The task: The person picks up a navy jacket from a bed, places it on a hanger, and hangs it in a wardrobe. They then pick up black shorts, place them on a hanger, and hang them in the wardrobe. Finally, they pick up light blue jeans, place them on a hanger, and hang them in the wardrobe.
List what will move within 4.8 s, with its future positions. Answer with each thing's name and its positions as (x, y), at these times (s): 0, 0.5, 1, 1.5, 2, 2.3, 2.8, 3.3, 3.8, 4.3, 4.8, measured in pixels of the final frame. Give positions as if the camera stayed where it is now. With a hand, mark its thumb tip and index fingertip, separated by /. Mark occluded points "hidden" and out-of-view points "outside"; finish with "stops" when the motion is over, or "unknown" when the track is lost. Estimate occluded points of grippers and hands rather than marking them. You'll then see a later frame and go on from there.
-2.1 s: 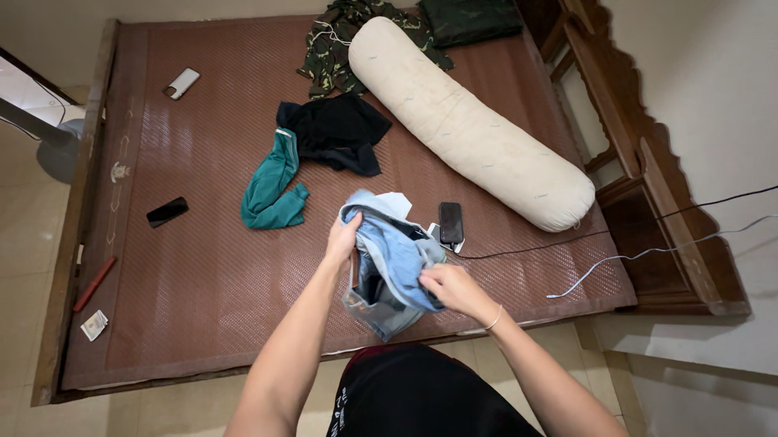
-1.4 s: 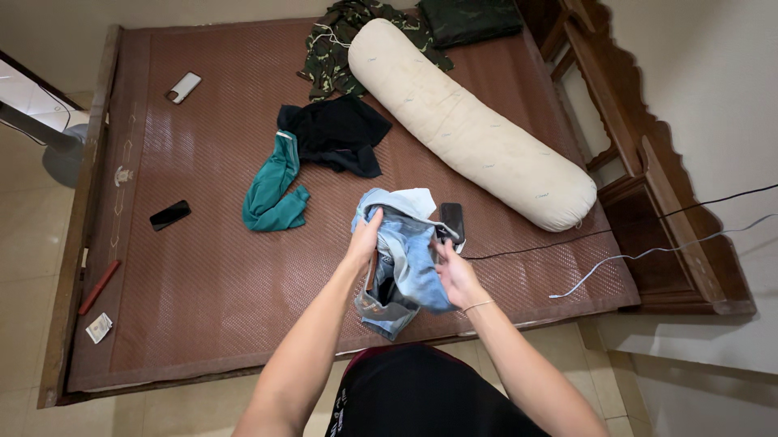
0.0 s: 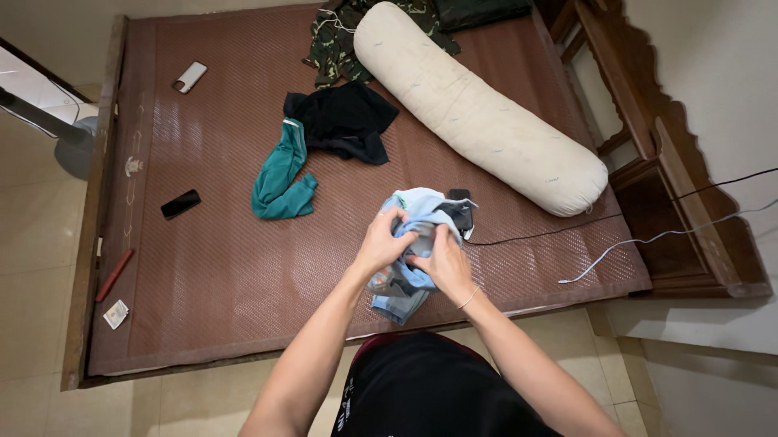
light blue jeans: (419, 249) (422, 249) (429, 241) (455, 268) (457, 261) (464, 258) (458, 272) (462, 268) (354, 249) (357, 233) (381, 237)
left hand: (413, 234)/(403, 223) (410, 238)/(403, 224) (450, 259)/(448, 246) (470, 283)/(467, 262) (464, 281)/(468, 265) (468, 274)/(458, 245) (465, 289)/(469, 272) (438, 249)/(434, 238) (269, 192)/(258, 198) (232, 182)/(228, 188) (350, 180)/(360, 173)
right hand: (410, 260)/(434, 227) (457, 229)/(466, 232) (446, 240)/(439, 231) (466, 232)/(455, 218) (475, 231)/(464, 214) (476, 228)/(464, 211) (456, 241)/(444, 222) (447, 231)/(436, 211) (441, 276)/(428, 269) (600, 235)/(600, 233) (445, 219)/(442, 212)

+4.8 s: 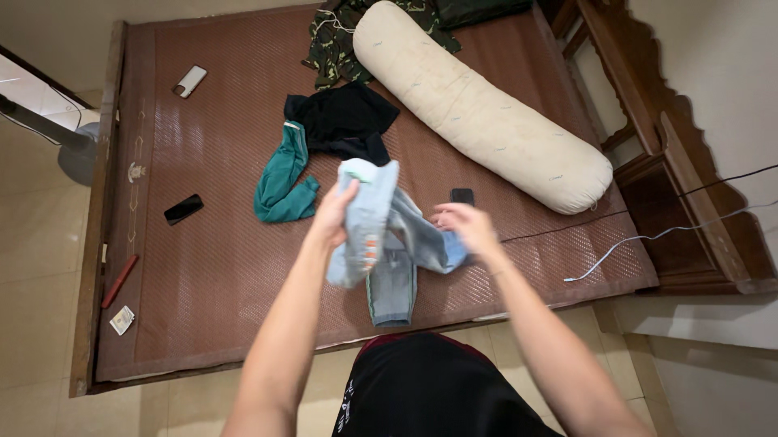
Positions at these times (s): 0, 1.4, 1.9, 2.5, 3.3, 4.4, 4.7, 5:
light blue jeans: (387, 237) (433, 254) (448, 274) (452, 269) (423, 256) (422, 269) (415, 244) (417, 237)
left hand: (354, 181)/(364, 173) (471, 239)/(464, 227) (504, 285)/(508, 261) (446, 246)/(423, 220) (447, 269)/(441, 246) (453, 268)/(442, 240) (406, 238)/(377, 206) (406, 237)/(406, 226)
right hand: (451, 218)/(447, 211) (448, 238)/(446, 228) (418, 260)/(409, 258) (437, 237)/(433, 236) (429, 227)/(421, 220) (465, 252)/(460, 234) (407, 194)/(398, 188) (398, 210)/(390, 207)

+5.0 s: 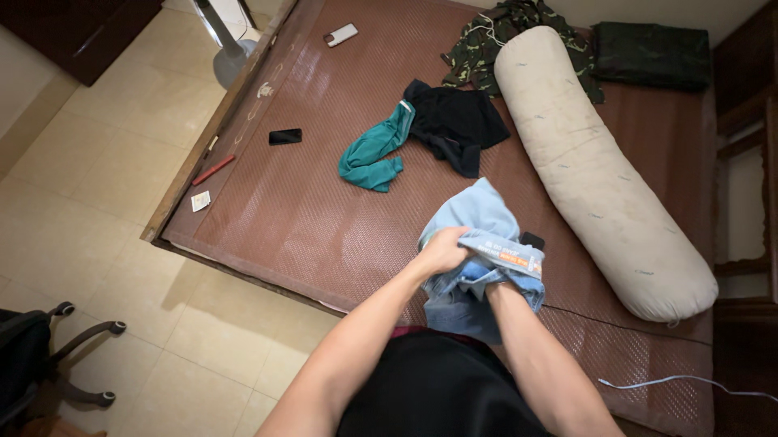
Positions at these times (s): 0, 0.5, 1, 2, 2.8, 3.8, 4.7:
light blue jeans: (484, 257) (469, 271) (463, 264) (465, 273) (471, 263) (468, 272) (455, 267)
left hand: (476, 252)/(480, 242) (464, 251)/(461, 238) (445, 237)/(442, 233) (467, 246)/(478, 259) (445, 248)/(452, 229) (458, 245)/(468, 241) (426, 224)/(426, 224)
right hand: (479, 224)/(472, 218) (472, 234)/(462, 233) (469, 242)/(453, 242) (445, 256)/(456, 253) (450, 253)/(459, 250) (452, 253)/(455, 248) (429, 253)/(431, 248)

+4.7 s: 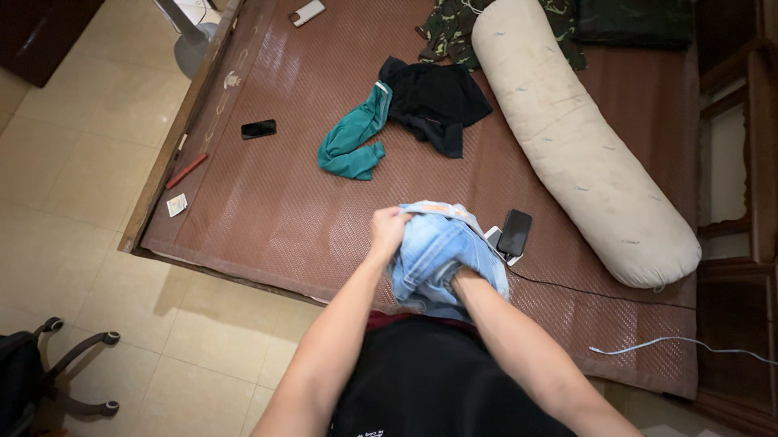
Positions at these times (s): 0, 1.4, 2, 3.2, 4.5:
light blue jeans: (440, 255) (388, 224) (440, 253) (598, 388) outside
left hand: (406, 214)/(407, 214) (328, 101)/(328, 115) (425, 216)/(434, 226) (614, 249)/(618, 244) outside
right hand: (413, 243)/(414, 238) (549, 250)/(555, 250) (461, 240)/(459, 240) outside outside

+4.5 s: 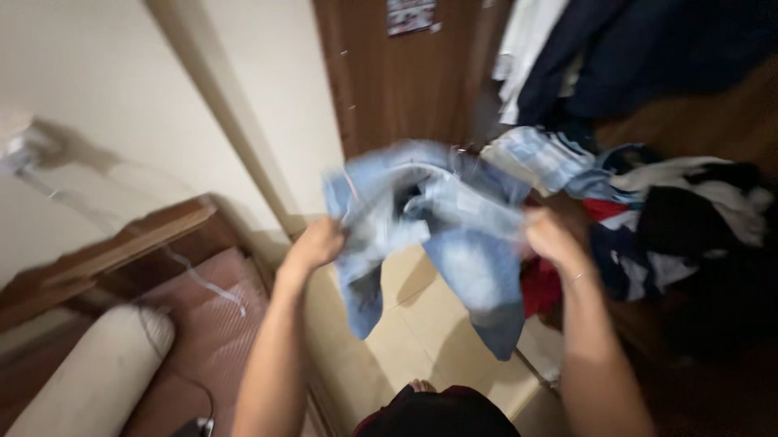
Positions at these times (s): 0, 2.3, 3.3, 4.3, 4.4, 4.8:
light blue jeans: (428, 225) (505, 210) (521, 208) (368, 209) (360, 215) (322, 244)
thin silver wire hanger: hidden outside outside (402, 199) (389, 192) (354, 171)
left hand: (329, 219)/(339, 202) (481, 116)/(472, 118) (471, 126)/(460, 123) (347, 137)/(336, 132) (343, 155)/(335, 145) (309, 186)/(293, 156)
right hand: (531, 213)/(525, 205) outside outside (423, 183)/(420, 187) (391, 179)/(388, 182) (348, 146)/(343, 146)

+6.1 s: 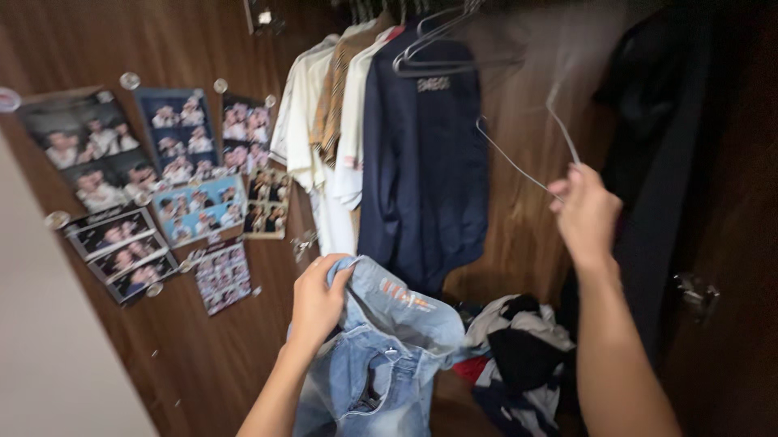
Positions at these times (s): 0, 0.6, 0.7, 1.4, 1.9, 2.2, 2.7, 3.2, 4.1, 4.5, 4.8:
light blue jeans: (383, 358) (435, 283) (434, 280) (407, 290) (416, 292) (416, 291) (413, 286) (399, 300) (315, 350) (284, 412) outside
thin silver wire hanger: (550, 152) outside outside (546, 12) outside (533, 2) (533, 2) (533, 2) hidden hidden hidden
silver metal hanger: (456, 46) (456, 46) (456, 46) (456, 46) (456, 46) outside (483, 10) (475, 49) (407, 295) (331, 331) (295, 332)
left hand: (349, 268)/(349, 259) (390, 209)/(388, 200) (390, 209)/(388, 200) (381, 228)/(381, 220) (382, 230)/(382, 223) (384, 233)/(384, 225) (378, 241)/(378, 232) (362, 225)/(361, 215) (265, 274)/(245, 273) (281, 356)/(266, 328) (234, 360)/(238, 338)
right hand: (577, 172)/(569, 164) outside outside (547, 18)/(539, 22) outside (483, 18)/(490, 7) (477, 19)/(483, 26) (483, 58)/(484, 65) (413, 288)/(406, 294) (299, 316)/(302, 325) (280, 314)/(283, 297)

